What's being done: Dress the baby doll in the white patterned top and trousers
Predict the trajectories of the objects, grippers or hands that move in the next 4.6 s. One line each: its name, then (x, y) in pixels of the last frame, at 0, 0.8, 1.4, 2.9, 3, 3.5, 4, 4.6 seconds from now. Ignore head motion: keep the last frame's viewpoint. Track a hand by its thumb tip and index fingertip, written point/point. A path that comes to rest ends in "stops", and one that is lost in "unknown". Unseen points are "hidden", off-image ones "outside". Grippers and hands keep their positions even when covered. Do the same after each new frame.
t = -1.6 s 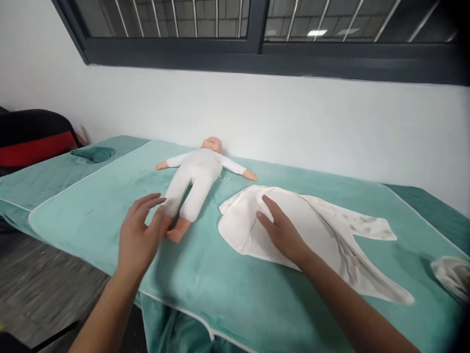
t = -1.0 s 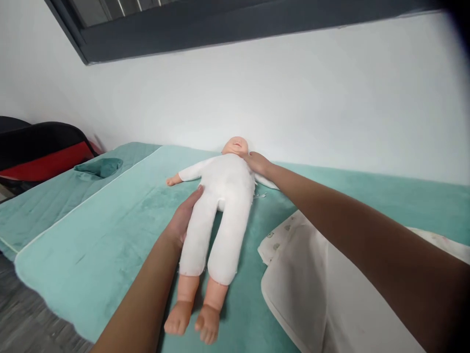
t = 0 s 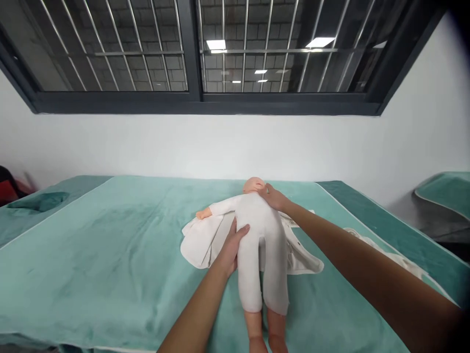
baby doll: (258, 221) (262, 223) (263, 227) (253, 223) (248, 223) (247, 224) (245, 226) (248, 227)
white patterned top: (224, 238) (232, 242) (227, 238) (283, 246) (280, 247) (285, 245) (227, 215) (226, 214)
left hand: (250, 225)/(244, 213) (230, 224)/(230, 217) (203, 212)/(204, 213) (229, 200)/(226, 195) (235, 191)/(233, 188) (233, 210)/(239, 207) (184, 222)/(187, 212) (208, 230)/(207, 222)
right hand: (258, 189)/(265, 185) (222, 209)/(223, 205) (220, 212)/(229, 211) (269, 207)/(274, 213) (264, 211)/(268, 214) (264, 213)/(264, 215) stops

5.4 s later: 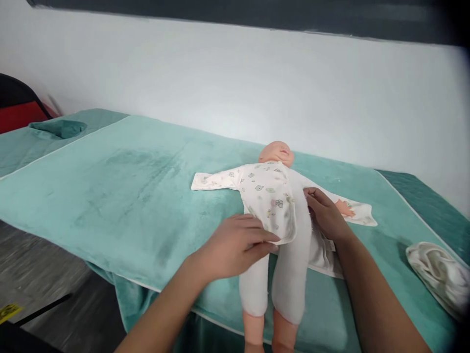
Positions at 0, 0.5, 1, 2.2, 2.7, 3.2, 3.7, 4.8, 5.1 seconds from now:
baby doll: (283, 206) (276, 208) (269, 205) (272, 208) (270, 211) (264, 205) (257, 195) (268, 211) (268, 211)
white patterned top: (266, 196) (261, 202) (260, 198) (320, 232) (314, 230) (335, 230) (334, 227) (293, 200) (298, 203)
left hand: (269, 237)/(277, 239) (195, 186)/(202, 172) (193, 191)/(200, 173) (319, 198)/(320, 189) (315, 186)/(321, 187) (304, 192)/(304, 187) (323, 193)/(325, 187) (282, 170)/(280, 174) (275, 172)/(277, 168)
right hand: (302, 193)/(301, 196) (303, 194)/(302, 196) (350, 194)/(348, 194) (353, 191)/(353, 187) (336, 197)/(342, 203) (376, 192)/(370, 202) (387, 215)/(368, 193) (302, 245)/(304, 246) (306, 250)/(315, 258)

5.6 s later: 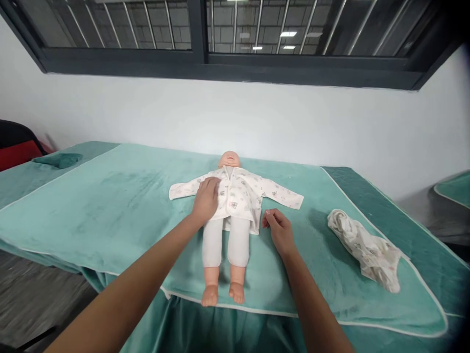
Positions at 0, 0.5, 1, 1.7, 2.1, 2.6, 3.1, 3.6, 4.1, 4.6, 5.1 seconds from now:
baby doll: (230, 204) (230, 204) (230, 204) (230, 204) (230, 204) (230, 204) (230, 203) (226, 187) (221, 186) stops
white patterned top: (235, 192) (230, 193) (222, 194) (227, 194) (225, 194) (226, 193) (230, 192) (231, 180) stops
white patterned trousers: (365, 248) (365, 248) (365, 248) (365, 248) (365, 248) (365, 248) (365, 248) (365, 248) (365, 248) (365, 248) (267, 231)
left hand: (215, 188)/(221, 183) (200, 222)/(204, 218) (197, 223)/(199, 215) (195, 223)/(197, 222) (194, 224)/(197, 221) (191, 225)/(198, 224) (208, 188)/(209, 186) (207, 177)/(207, 173) (179, 190)/(179, 181) (186, 193)/(188, 189) (201, 216)/(203, 206)
right hand: (267, 211)/(266, 222) (267, 211)/(267, 211) (234, 181)/(240, 179) (228, 171)/(234, 175) (227, 170)/(228, 171) (243, 230)/(246, 209) (254, 189)/(248, 189) (259, 173)/(248, 175) (304, 191)/(303, 187) (337, 252)/(346, 235) (288, 217)/(282, 217)

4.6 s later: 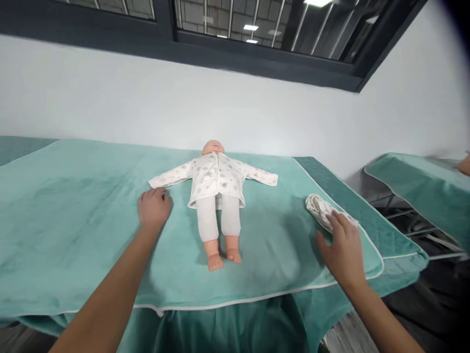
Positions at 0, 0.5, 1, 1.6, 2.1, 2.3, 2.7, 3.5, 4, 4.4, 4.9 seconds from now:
white patterned trousers: (325, 212) (264, 223) (220, 247) (199, 251) hidden outside outside (226, 304) (209, 305) (218, 329) (225, 290)
left hand: (164, 196)/(167, 191) (192, 220)/(191, 209) (197, 255)/(211, 230) unknown
right hand: (317, 231)/(323, 215) (286, 208)/(277, 209) (230, 262)/(231, 208) unknown

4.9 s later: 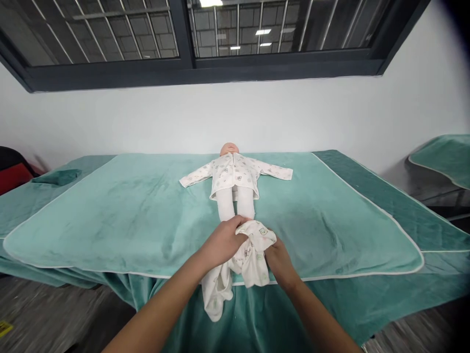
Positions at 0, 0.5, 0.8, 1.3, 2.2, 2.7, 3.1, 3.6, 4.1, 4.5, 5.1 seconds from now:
white patterned trousers: (241, 260) (237, 229) (236, 213) (235, 204) (230, 201) (230, 204) (236, 204) (232, 201) (236, 200) (232, 201) (234, 207)
left hand: (247, 233)/(255, 226) (247, 206)/(248, 201) (243, 184)/(244, 182) (233, 183)/(235, 183) (228, 182)/(227, 185) (227, 178)/(225, 181) (233, 181)/(237, 190) (224, 174)/(236, 181) (234, 182)/(237, 183) (226, 176)/(229, 179) (227, 184)/(233, 187)
right hand: (256, 237)/(251, 235) (259, 211)/(257, 206) (257, 197)/(259, 197) (250, 190)/(249, 180) (235, 186)/(234, 186) (230, 195)/(232, 196) (235, 177)/(238, 182) (234, 191)/(233, 194) (237, 179)/(231, 179) (233, 199)/(228, 197) (238, 203)/(233, 202)

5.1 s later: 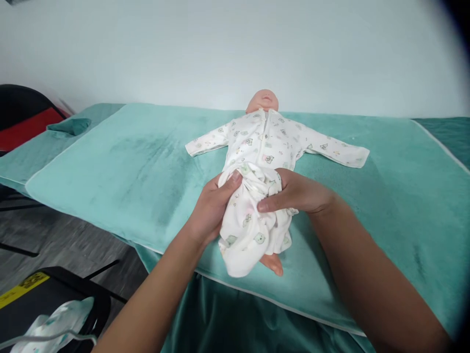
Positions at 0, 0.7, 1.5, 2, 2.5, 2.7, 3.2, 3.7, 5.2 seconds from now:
white patterned top: (264, 138) (264, 138) (264, 138) (264, 138) (264, 138) (264, 138) (264, 138) (264, 138) (291, 146)
white patterned trousers: (251, 216) (265, 261) (260, 263) (259, 252) (241, 219) (243, 216) (244, 219) (242, 214) (255, 212)
left hand: (244, 173)/(255, 174) (242, 267)/(245, 249) (221, 265)/(227, 259) (216, 235)/(223, 244) (224, 163)/(211, 182) (224, 156)/(216, 176) (217, 221)/(213, 242) (213, 196)/(209, 209) (195, 142)/(201, 153)
right hand: (260, 212)/(249, 204) (249, 230)/(250, 231) (247, 230)/(260, 232) (246, 236)/(246, 225) (245, 211)/(255, 208) (248, 199)/(254, 204) (247, 201)/(251, 207) (245, 203)/(246, 208) (333, 149)/(328, 161)

